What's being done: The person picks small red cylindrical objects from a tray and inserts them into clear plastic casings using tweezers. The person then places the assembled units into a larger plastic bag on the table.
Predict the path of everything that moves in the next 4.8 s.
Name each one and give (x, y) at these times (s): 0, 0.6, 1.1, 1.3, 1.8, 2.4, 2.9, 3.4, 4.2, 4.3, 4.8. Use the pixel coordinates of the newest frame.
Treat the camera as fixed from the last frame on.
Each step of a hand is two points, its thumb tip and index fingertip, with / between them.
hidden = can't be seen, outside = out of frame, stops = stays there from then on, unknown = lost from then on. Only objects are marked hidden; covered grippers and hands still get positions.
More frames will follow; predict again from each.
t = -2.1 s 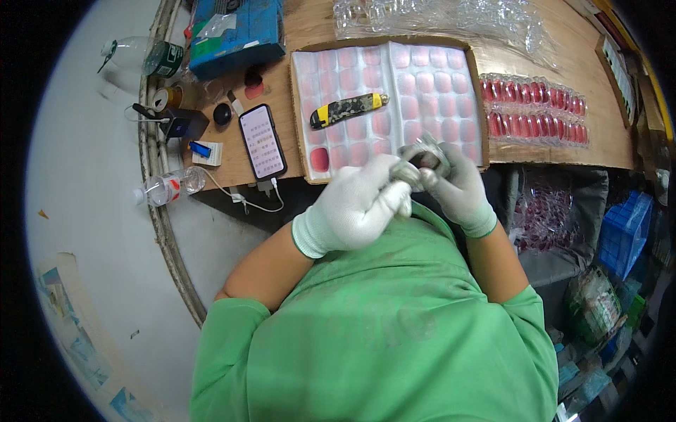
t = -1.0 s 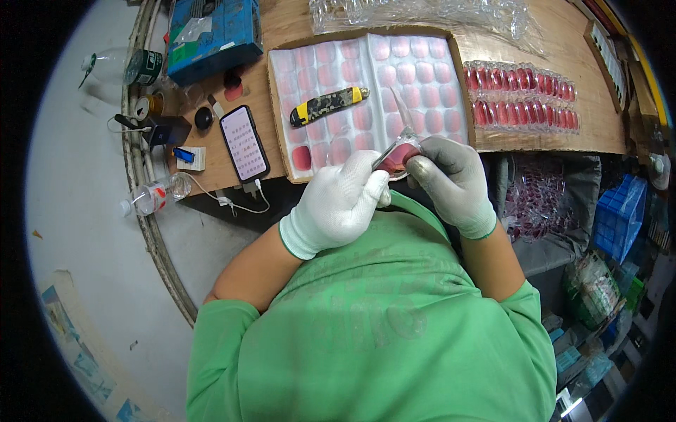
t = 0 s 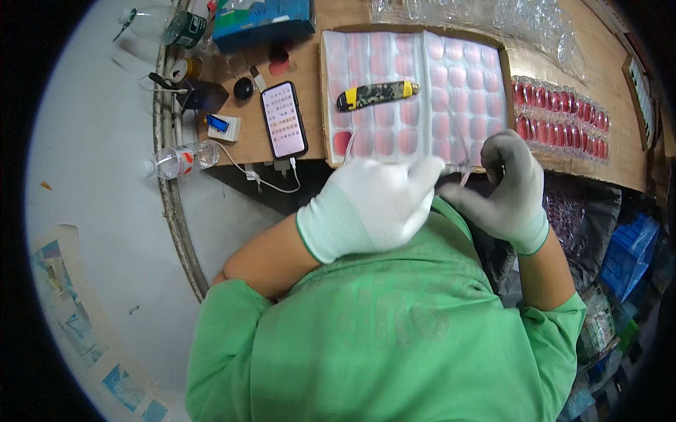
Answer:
clear plastic glasses frame: (452, 171) (474, 151) (464, 170) (458, 162) (434, 160) (472, 201) (498, 198) hidden hidden hidden hidden
red tinted lens: (461, 168) (464, 181) (471, 189) hidden hidden hidden hidden hidden hidden hidden hidden
red tinted lens: (342, 142) (345, 140) (412, 164) (433, 162) (425, 158) (471, 209) (484, 203) hidden hidden hidden hidden
nested row of red-lensed sunglasses: (560, 118) (560, 118) (560, 118) (560, 118) (560, 118) (560, 118) (560, 118) (561, 126) (552, 124) (546, 118) (559, 183)
left hand: (421, 191)/(431, 168) (342, 147)/(334, 133) (415, 174)/(407, 158) (428, 167)/(424, 143) (420, 162)/(421, 154) (456, 220)/(460, 209) (490, 201)/(501, 188) (545, 105)/(550, 80) (552, 106)/(531, 89) (552, 112)/(540, 99) (596, 177)/(599, 156)
right hand: (451, 187)/(474, 156) (461, 197)/(467, 145) (465, 190)/(467, 145) (444, 184)/(440, 167) (452, 182)/(441, 182) (472, 218)/(462, 203) (500, 218)/(507, 203) (610, 133)/(621, 133) (591, 148)/(584, 146) (581, 140)/(575, 138) (573, 218)/(578, 208)

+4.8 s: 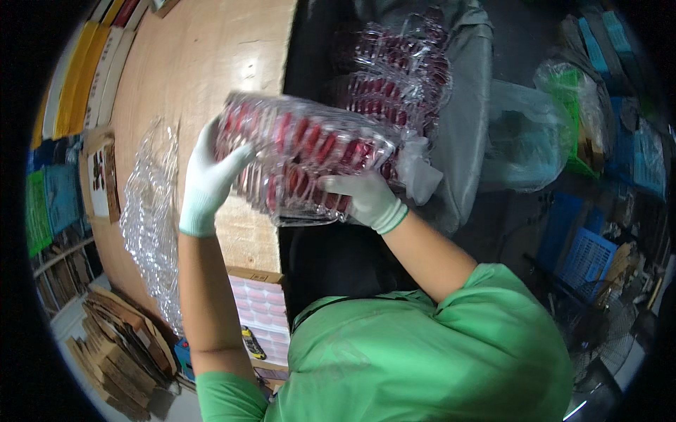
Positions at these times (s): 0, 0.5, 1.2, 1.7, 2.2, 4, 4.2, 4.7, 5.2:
nested row of red-lensed sunglasses: (301, 156) (400, 140) (361, 151) stops
yellow and black utility knife: (251, 343) hidden hidden hidden hidden (251, 332) (252, 341) (284, 353) (282, 348)
translucent white cover sheet: (259, 316) (259, 316) (259, 316) (259, 316) (259, 316) (259, 316) (259, 316) (247, 315) (228, 332)
left hand: (250, 147)/(232, 118) (417, 126)/(406, 88) (276, 188)/(243, 161) (278, 185)/(245, 159) (278, 188)/(246, 161) (259, 331)/(246, 328) (262, 338)/(249, 337) (294, 350)/(278, 348) (291, 346)/(269, 343)
right hand: (323, 181)/(314, 151) (418, 176)/(409, 176) (408, 127)/(450, 111) (418, 128)/(449, 127) (426, 69)/(465, 65) (278, 312)/(276, 298) (283, 309)/(284, 297) (283, 314)/(288, 301) (226, 317)/(224, 309)

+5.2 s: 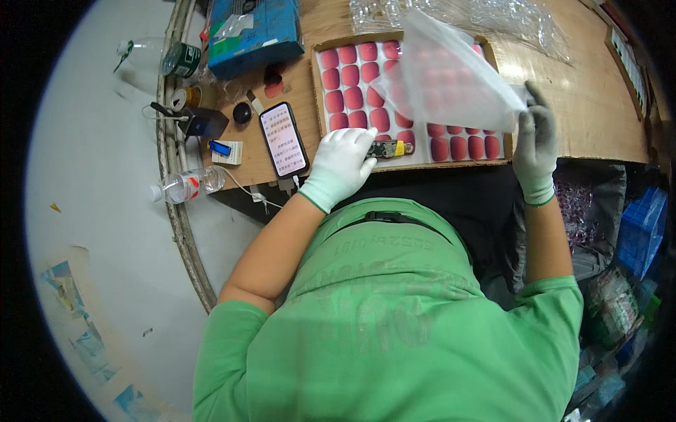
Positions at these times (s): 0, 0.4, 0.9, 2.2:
translucent white cover sheet: (449, 82) (469, 186) (561, 236) hidden
left hand: (372, 161)/(372, 128) (467, 189)/(481, 165) (477, 179)/(498, 163) outside
right hand: (526, 112)/(524, 108) (467, 192)/(495, 156) (549, 238)/(556, 238) (417, 63)/(431, 52)

